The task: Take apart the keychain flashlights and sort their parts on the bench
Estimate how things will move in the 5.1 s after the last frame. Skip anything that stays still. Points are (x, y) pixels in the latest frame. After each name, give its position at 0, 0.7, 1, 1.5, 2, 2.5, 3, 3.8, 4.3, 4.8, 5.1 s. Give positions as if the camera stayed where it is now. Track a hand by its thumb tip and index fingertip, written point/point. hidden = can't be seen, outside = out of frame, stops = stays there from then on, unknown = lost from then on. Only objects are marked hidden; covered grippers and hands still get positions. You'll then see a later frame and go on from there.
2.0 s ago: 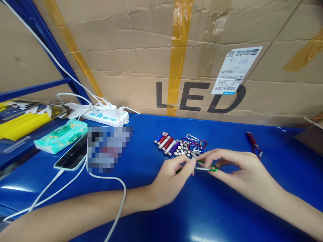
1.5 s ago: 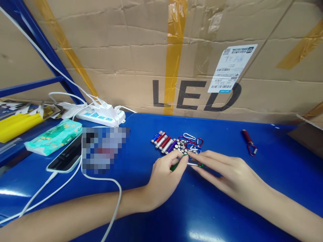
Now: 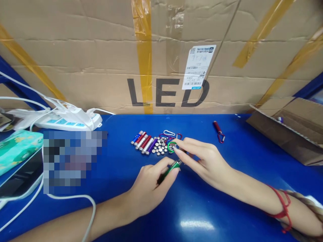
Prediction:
green keychain flashlight: (168, 172) (160, 162) (161, 161) (162, 167) (163, 163) (152, 148) (149, 151) (140, 141) (136, 135) stops
green carabiner clip: (173, 147) (181, 137) hidden hidden hidden hidden hidden hidden hidden hidden hidden
silver end cap with key ring: (178, 163) (167, 152) (169, 152) (171, 159) (172, 156) (173, 147) (170, 152) (170, 153) (171, 149) hidden hidden
left hand: (176, 168)/(176, 173) (169, 157)/(169, 161) (171, 158)/(170, 157) (171, 164)/(173, 167) (168, 158)/(172, 165) (160, 147)/(162, 142) (156, 146)/(165, 144) (144, 136)/(147, 128) (157, 150)/(166, 148) (162, 161)/(173, 151) (163, 162)/(173, 152)
right hand: (177, 152)/(169, 150) (186, 140)/(182, 137) (181, 143)/(178, 141) (172, 157)/(173, 161) (174, 152)/(172, 156) (176, 148)/(173, 148) (174, 153)/(170, 152) (174, 154)/(170, 154) (176, 150)/(172, 149) (176, 146)/(173, 146) (176, 149)/(172, 149)

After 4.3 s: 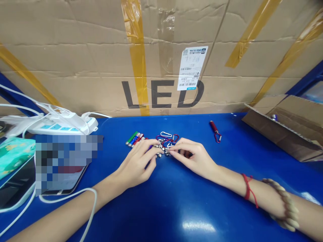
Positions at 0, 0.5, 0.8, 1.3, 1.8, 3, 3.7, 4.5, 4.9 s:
red keychain flashlight: (213, 126) (213, 126) (213, 126) (213, 126) (213, 126) (213, 126) (213, 126) (186, 123) (162, 169)
red carabiner clip: (218, 136) (218, 136) (218, 136) (218, 136) (218, 136) (218, 136) (218, 136) (197, 130) (175, 173)
silver end cap with key ring: hidden hidden hidden hidden hidden hidden hidden (195, 129) (168, 169)
left hand: (153, 153)/(162, 150) (159, 164)/(169, 153) (160, 164)/(169, 154) (159, 162)/(168, 154) (159, 162)/(169, 147) (160, 161)/(168, 149) (159, 161)/(167, 148) (162, 166)/(165, 151) (159, 166)/(163, 166)
right hand: (172, 152)/(168, 151) (172, 148)/(170, 148) (172, 151)/(168, 151) (173, 152)/(168, 150) (174, 153)/(169, 149) (172, 150)/(168, 150) (172, 146)/(168, 146) (190, 133)/(192, 131) (162, 174)/(158, 172)

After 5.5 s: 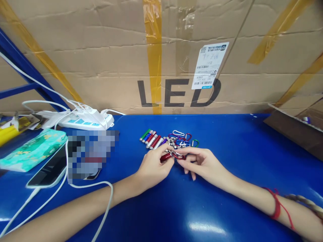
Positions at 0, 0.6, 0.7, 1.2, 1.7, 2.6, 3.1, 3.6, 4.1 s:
red keychain flashlight: (166, 157) (163, 158) (164, 157) (166, 159) (165, 155) hidden hidden (172, 161) (174, 163)
red carabiner clip: (180, 157) (178, 156) (179, 155) (182, 159) (181, 156) (179, 158) (180, 161) (184, 149) (185, 144)
silver end cap with key ring: (173, 154) (173, 151) (174, 152) hidden hidden hidden hidden (180, 155) (182, 155)
left hand: (170, 158)/(175, 154) (171, 150)/(167, 161) (172, 150)/(169, 161) (176, 153)/(175, 159) (174, 151)/(174, 157) (173, 156)/(172, 160) (176, 158)/(174, 165) (177, 159)/(179, 160) (179, 164)/(179, 167)
right hand: (178, 162)/(171, 152) (181, 156)/(173, 151) (180, 156)/(173, 152) (188, 156)/(182, 155) (183, 161)/(176, 155) (182, 162)/(174, 155) (184, 163)/(176, 158) (188, 151)/(180, 146) (188, 150)/(179, 143)

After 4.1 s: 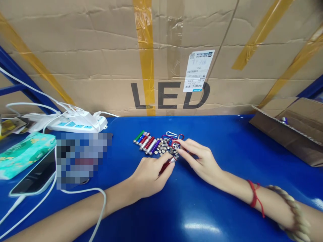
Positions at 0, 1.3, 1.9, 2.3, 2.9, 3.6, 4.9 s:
red keychain flashlight: (166, 164) (168, 159) (169, 160) (160, 150) (153, 139) (141, 131) hidden
silver end cap with key ring: (174, 155) (173, 154) (174, 156) (177, 151) (179, 149) (178, 148) hidden
left hand: (171, 164)/(171, 168) (171, 159)/(171, 158) (170, 161)/(166, 166) (165, 150)/(162, 157) (152, 140)/(159, 132) (140, 134)/(141, 124) (149, 141)/(153, 138)
right hand: (179, 151)/(171, 145) (173, 152)/(176, 163) (172, 152)/(176, 164) (176, 146)/(178, 158) (179, 145)/(181, 156) (179, 147)/(178, 153) (176, 158)/(178, 162)

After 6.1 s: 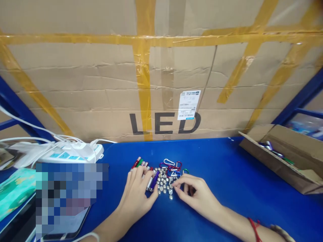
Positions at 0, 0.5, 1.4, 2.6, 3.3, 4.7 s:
purple flashlight body: (154, 180) (154, 188) (151, 174) (129, 198) (132, 200) (147, 215)
silver button battery: hidden hidden hidden (167, 197) (165, 197) (156, 207)
left hand: (153, 182)/(154, 176) (156, 185)/(153, 182) (148, 175)/(147, 175) (140, 189)/(141, 200) (141, 192)/(143, 199) (148, 203)/(154, 225)
right hand: (176, 187)/(172, 189) (181, 176)/(178, 172) (170, 208)/(170, 202) (168, 198)/(170, 193) (168, 197)/(168, 195) (161, 208)/(152, 205)

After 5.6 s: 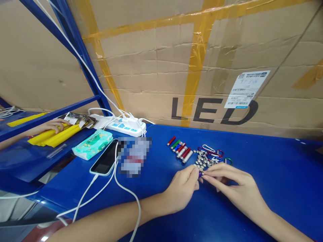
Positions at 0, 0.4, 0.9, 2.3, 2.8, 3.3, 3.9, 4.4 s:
purple flashlight body: (199, 175) (200, 177) (202, 177) hidden (202, 172) (195, 170) (203, 184) (201, 178)
silver button battery: hidden hidden hidden hidden hidden hidden (211, 171) (204, 174)

